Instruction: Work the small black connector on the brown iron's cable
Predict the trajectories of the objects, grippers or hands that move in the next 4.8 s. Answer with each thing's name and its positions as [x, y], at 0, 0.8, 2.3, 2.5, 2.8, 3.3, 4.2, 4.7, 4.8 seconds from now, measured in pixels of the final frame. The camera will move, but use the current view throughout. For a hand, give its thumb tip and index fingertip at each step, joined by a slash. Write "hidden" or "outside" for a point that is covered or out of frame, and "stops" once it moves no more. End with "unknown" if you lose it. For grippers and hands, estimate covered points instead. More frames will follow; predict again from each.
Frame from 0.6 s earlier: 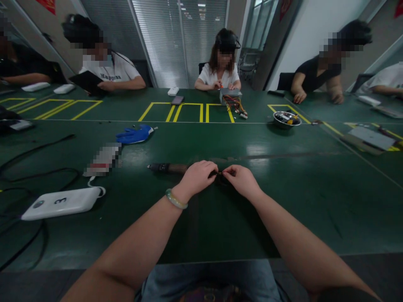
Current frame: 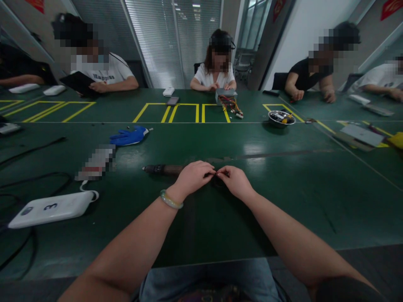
brown iron with black cable and connector: [178, 170] [179, 170] hidden hidden hidden hidden [184, 174] [187, 178] [187, 178]
left hand: [213, 176]/[216, 174] [212, 176]/[215, 174] [214, 176]/[222, 172] [214, 176]/[223, 173] [213, 176]/[222, 173] [214, 175]/[223, 170] [211, 169]/[212, 165] [219, 191]/[218, 180] [219, 193]/[220, 181]

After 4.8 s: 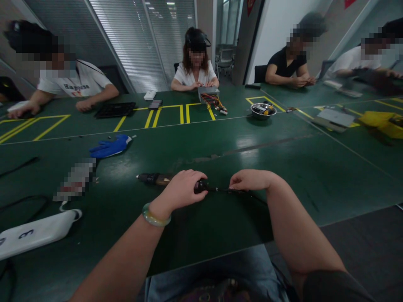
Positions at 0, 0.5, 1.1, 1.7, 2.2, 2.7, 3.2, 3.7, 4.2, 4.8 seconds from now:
left hand: [207, 191]/[207, 180] [208, 181]/[206, 172] stops
right hand: [231, 191]/[232, 193] [220, 165]/[219, 166] [215, 188]/[216, 186] [213, 179]/[212, 178] [210, 181]/[211, 181] [211, 182]/[212, 184] [209, 184]/[211, 184] [218, 179]/[219, 179] [218, 177]/[220, 179] [217, 181]/[215, 181]

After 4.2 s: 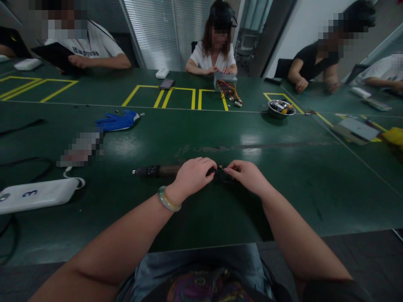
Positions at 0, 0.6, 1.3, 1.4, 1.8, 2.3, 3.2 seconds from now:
right hand: [226, 170]/[227, 173] [224, 174]/[222, 173] [223, 174]/[220, 173] [223, 174]/[219, 173] [220, 173]/[220, 175] [216, 171]/[219, 174] [218, 171]/[220, 173]

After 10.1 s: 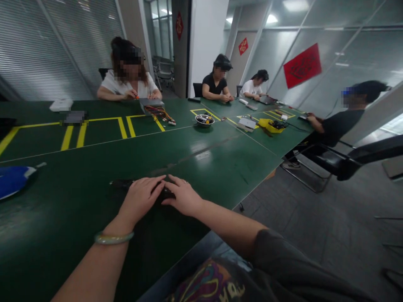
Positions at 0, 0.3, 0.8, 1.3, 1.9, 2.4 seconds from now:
brown iron with black cable and connector: [142, 186] [149, 189] [145, 192] [122, 191] [122, 196] [111, 201]
left hand: [163, 187]/[166, 178] [168, 191]/[167, 179] [168, 196]/[164, 179] [150, 187]/[142, 178] [163, 190]/[155, 180] [156, 188]/[148, 173]
right hand: [163, 202]/[163, 182] [235, 202]/[236, 198] [223, 188]/[221, 191] [200, 175]/[201, 176] [192, 173]/[197, 178] [174, 171]/[173, 173]

